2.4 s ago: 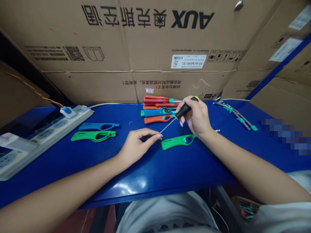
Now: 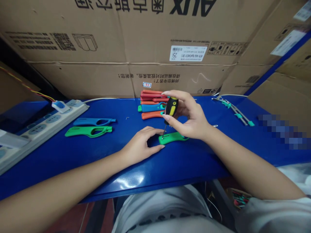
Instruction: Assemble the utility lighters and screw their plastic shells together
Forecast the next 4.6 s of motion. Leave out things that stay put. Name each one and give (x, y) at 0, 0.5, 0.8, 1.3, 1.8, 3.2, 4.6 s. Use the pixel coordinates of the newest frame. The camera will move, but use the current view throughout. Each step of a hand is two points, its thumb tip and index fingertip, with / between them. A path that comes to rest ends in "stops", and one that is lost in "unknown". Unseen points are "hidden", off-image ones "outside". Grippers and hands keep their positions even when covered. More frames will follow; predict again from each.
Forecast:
right hand: (164, 120)/(163, 95) (164, 122)/(162, 97) (165, 124)/(162, 100) (166, 124)/(162, 100) (166, 125)/(162, 100) (165, 121)/(159, 96) (169, 109)/(164, 94)

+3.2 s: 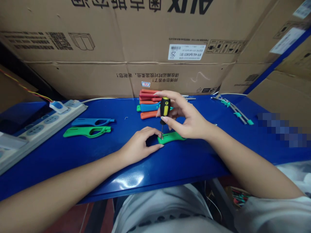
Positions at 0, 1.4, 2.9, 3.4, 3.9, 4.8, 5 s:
black and yellow screwdriver: (164, 113) (170, 114) (167, 116) (166, 116) (170, 118) (166, 117) (170, 118)
right hand: (163, 121)/(156, 95) (167, 109)/(162, 93) (172, 108)/(157, 98) (165, 112)/(157, 102) (162, 118)/(158, 104) (168, 111)/(156, 101) (163, 116)/(160, 106)

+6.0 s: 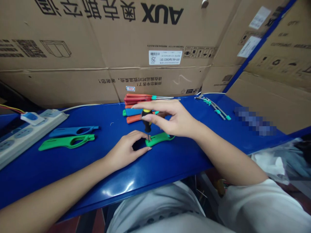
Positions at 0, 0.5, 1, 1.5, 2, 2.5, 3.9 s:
right hand: (146, 117)/(136, 109) (143, 119)/(140, 110) (144, 122)/(140, 113) (147, 117)/(135, 108) (145, 116)/(136, 111) (142, 122)/(138, 114) (148, 114)/(134, 112)

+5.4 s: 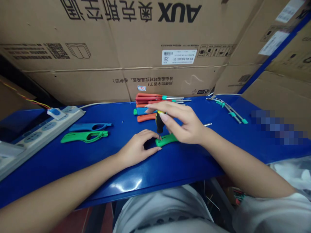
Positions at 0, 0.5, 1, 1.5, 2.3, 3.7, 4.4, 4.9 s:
black and yellow screwdriver: (160, 123) (161, 121) (163, 121) (161, 122) (159, 117) (198, 104) (198, 104) (198, 101)
green utility lighter: (173, 138) (173, 137) (174, 138) (174, 138) (168, 140) (158, 89) (154, 91) (154, 91)
left hand: (161, 148)/(161, 140) (162, 148)/(162, 141) (161, 148)/(161, 141) (161, 148)/(162, 141) (159, 147)/(161, 141) (146, 93)/(147, 90) (138, 95)/(137, 93) unknown
right hand: (160, 121)/(147, 112) (161, 116)/(149, 108) (155, 122)/(150, 111) (151, 125)/(149, 110) (152, 118)/(145, 106) (196, 108)/(197, 106) (194, 108)/(196, 106) (194, 102)/(196, 97)

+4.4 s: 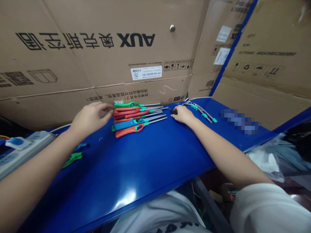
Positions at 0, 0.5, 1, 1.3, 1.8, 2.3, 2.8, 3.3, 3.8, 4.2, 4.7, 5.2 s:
blue lighter shell half: (81, 146) (73, 147) (64, 149) (81, 138) (139, 148) (139, 144) (139, 141) (147, 155) (147, 152) (145, 149) stops
blue lighter shell half: hidden hidden (66, 151) (82, 140) (135, 152) (135, 147) (135, 145) (136, 142) (138, 140) (127, 142) stops
metal lighter nozzle tube with wires: (201, 113) (201, 113) (201, 113) (201, 113) (201, 113) (201, 113) (201, 113) (201, 113) (201, 113) (200, 110) (201, 112) (189, 118)
right hand: (172, 115)/(173, 113) (169, 110)/(171, 105) (170, 107)/(170, 104) (166, 108)/(164, 105) (145, 154)/(148, 149) (151, 147)/(152, 141) (150, 138)/(153, 138) (154, 146)/(160, 146) (151, 138)/(160, 138) (192, 108)/(192, 105) (198, 114)/(200, 111) unknown

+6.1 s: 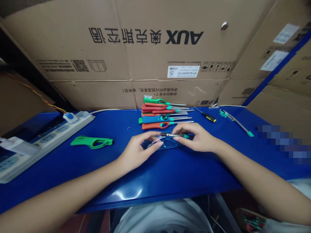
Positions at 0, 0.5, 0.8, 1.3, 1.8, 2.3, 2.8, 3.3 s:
metal lighter nozzle tube with wires: (175, 136) (171, 138) (170, 139) (168, 141) (165, 142) (162, 144) (163, 143) (171, 128)
left hand: (162, 143)/(161, 135) (159, 142)/(159, 140) (158, 142)/(160, 139) (161, 145)/(163, 143) (163, 147)/(161, 147) (167, 147)/(162, 151) (167, 149)/(164, 147) (159, 142)/(158, 129)
right hand: (175, 139)/(173, 136) (173, 142)/(170, 139) (173, 143)/(170, 140) (172, 144)/(166, 142) (176, 142)/(168, 140) (173, 144)/(161, 144) (175, 144)/(163, 143) (181, 130)/(171, 127)

